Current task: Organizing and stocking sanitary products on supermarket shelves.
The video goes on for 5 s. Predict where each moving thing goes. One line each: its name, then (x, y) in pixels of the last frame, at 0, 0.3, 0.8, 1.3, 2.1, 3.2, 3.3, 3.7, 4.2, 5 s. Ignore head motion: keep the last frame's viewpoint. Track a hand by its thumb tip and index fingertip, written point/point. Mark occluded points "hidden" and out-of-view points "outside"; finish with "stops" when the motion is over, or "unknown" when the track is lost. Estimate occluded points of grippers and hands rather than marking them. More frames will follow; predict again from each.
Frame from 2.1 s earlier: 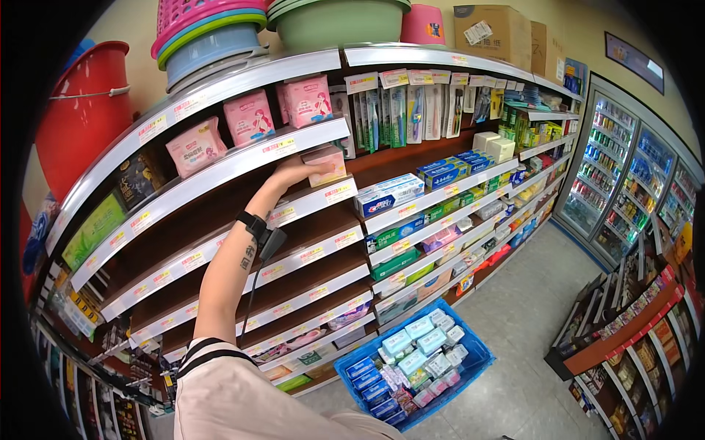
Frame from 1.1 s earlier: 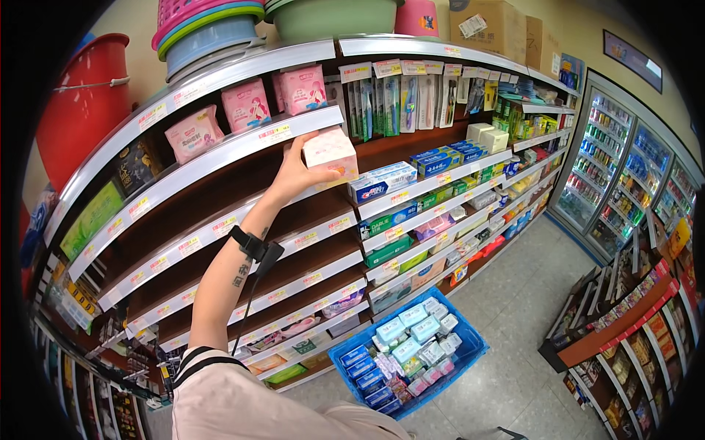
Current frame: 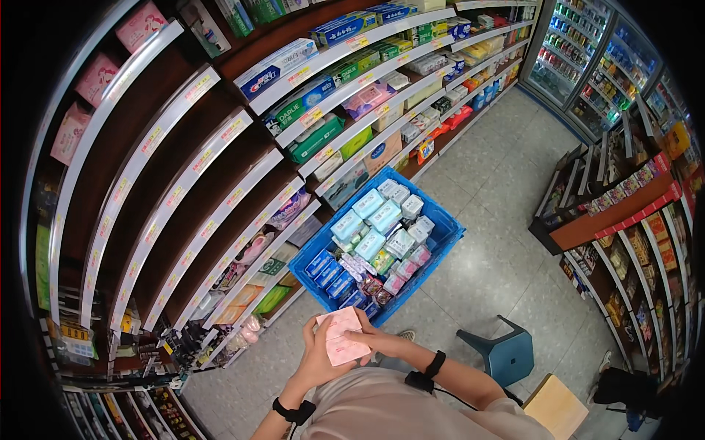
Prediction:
pair of pink sanitary pad packs: (343, 335) (353, 314) (409, 294) (400, 266) (422, 242) (430, 232) stops
left hand: (354, 364)/(329, 317) (353, 347)/(332, 297) (329, 337)/(324, 332) (332, 389)/(333, 390) (355, 391)/(354, 394) (350, 387)/(349, 390) (349, 387)/(348, 390) (347, 387)/(344, 390) (352, 390)/(350, 394) (355, 393)/(353, 396)
right hand: (348, 335)/(353, 310) (359, 311)/(364, 295) (410, 289)/(420, 276) (402, 265)/(404, 244) (423, 241)/(426, 222) (430, 230)/(441, 233) (431, 228)/(437, 234) stops

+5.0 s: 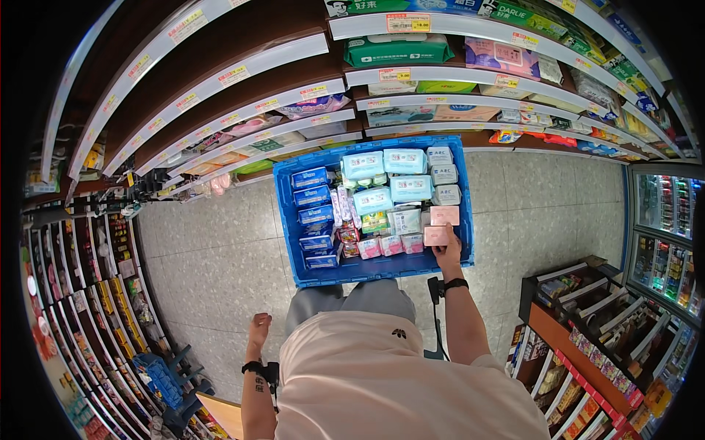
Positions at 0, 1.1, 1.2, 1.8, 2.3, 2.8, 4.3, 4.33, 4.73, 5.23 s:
pair of pink sanitary pad packs: (441, 225) (438, 226) (436, 226) (428, 240) (409, 251) (407, 254) (403, 244) stops
left hand: (269, 317)/(267, 316) (271, 318)/(268, 316) (271, 318)/(268, 316) (273, 318)/(270, 316) (274, 320)/(271, 318) (274, 321)/(272, 320) (272, 322)/(268, 319) (272, 322)/(269, 320) (281, 322)/(276, 320) (299, 324)/(294, 324)
right hand: (449, 225)/(447, 231) (449, 219)/(447, 221) (449, 219)/(448, 221) (432, 230)/(434, 222) (403, 246)/(407, 231) (400, 249)/(404, 237) (409, 248)/(423, 237) (410, 248)/(423, 238) (414, 254)/(426, 234) (426, 268)/(432, 251)

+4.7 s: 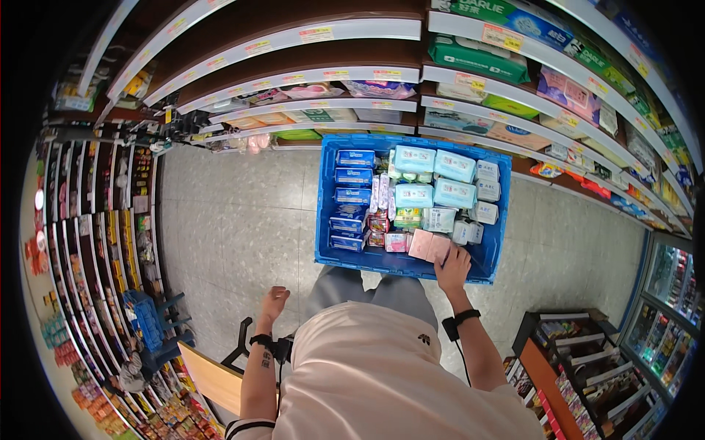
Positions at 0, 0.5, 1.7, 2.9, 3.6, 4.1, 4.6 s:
left hand: (287, 293)/(283, 289) (304, 300)/(299, 298) (319, 328)/(317, 327) (313, 338)/(316, 338) (307, 322)/(308, 322) (307, 329)/(308, 330) (317, 335)/(317, 335)
right hand: (438, 259)/(455, 243) (446, 276)/(455, 261) (450, 298)/(466, 261) (447, 289)/(463, 260) (449, 289)/(464, 258) stops

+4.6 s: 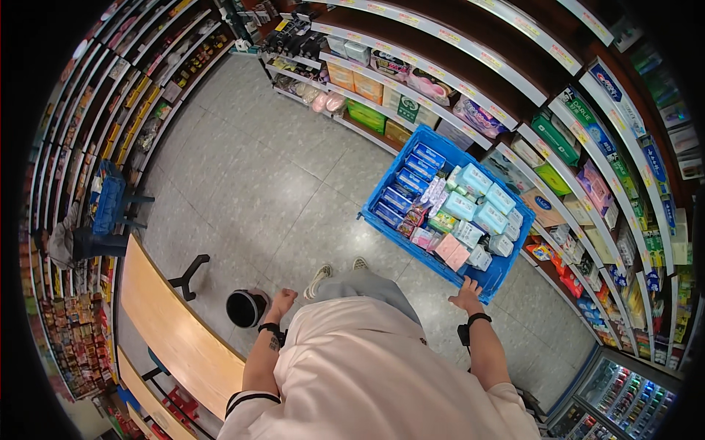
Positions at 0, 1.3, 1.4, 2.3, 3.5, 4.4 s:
left hand: (296, 294)/(293, 294) (286, 338)/(284, 331) (284, 345)/(283, 339) (292, 339)/(290, 338) (279, 278)/(273, 279) (267, 241)/(263, 244)
right hand: (449, 301)/(466, 277) (449, 301)/(466, 279) (449, 300)/(466, 279) (443, 303)/(465, 282) (401, 212)/(410, 220) (397, 209)/(414, 209)

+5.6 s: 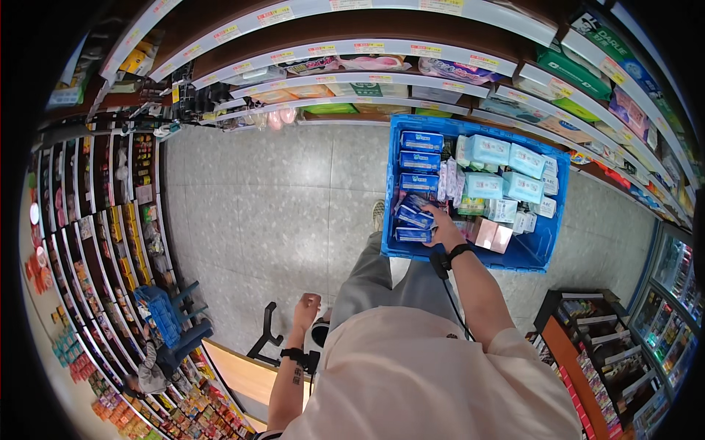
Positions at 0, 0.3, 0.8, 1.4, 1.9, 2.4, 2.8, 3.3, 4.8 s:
pair of dark blue sanitary pad packs: (416, 212) (425, 219) (371, 325) (325, 377) (329, 418) (346, 420) (377, 422) (398, 278) (406, 260)
left hand: (317, 297)/(317, 298) (331, 261)/(326, 252) (364, 269)/(368, 193) (358, 343)/(296, 203) (364, 380)/(283, 253) (379, 369)/(294, 251) (388, 375)/(326, 250) (396, 274)/(377, 194) (385, 235)/(386, 205)
right hand: (422, 206)/(422, 214) (437, 214)/(439, 202) (411, 324)/(463, 202) (375, 361)/(436, 224) (384, 385)/(455, 252) (391, 397)/(465, 249) (401, 401)/(487, 257) (410, 270)/(447, 201) (431, 253)/(424, 236)

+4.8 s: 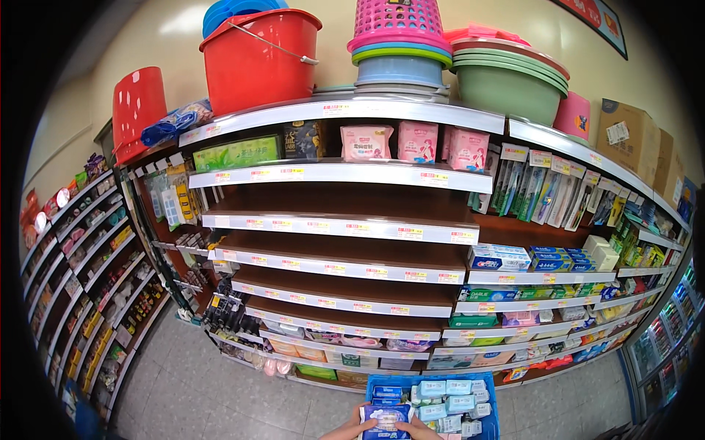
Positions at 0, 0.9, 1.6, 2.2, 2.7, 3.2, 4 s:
pair of dark blue sanitary pad packs: (386, 421) (385, 422) (384, 424) (384, 426) (378, 426) (350, 428) (365, 435)
left hand: (372, 420)/(370, 412) (377, 418)/(366, 409) (378, 425)/(364, 408) (380, 428)/(367, 412) (375, 427)/(362, 411) (345, 427)/(335, 413) (360, 435)/(355, 416)
right hand: (398, 425)/(393, 421) (396, 422)/(393, 418) (388, 429)/(392, 408) (387, 430)/(391, 410) (382, 431)/(385, 408) (352, 432)/(359, 412) outside/(379, 420)

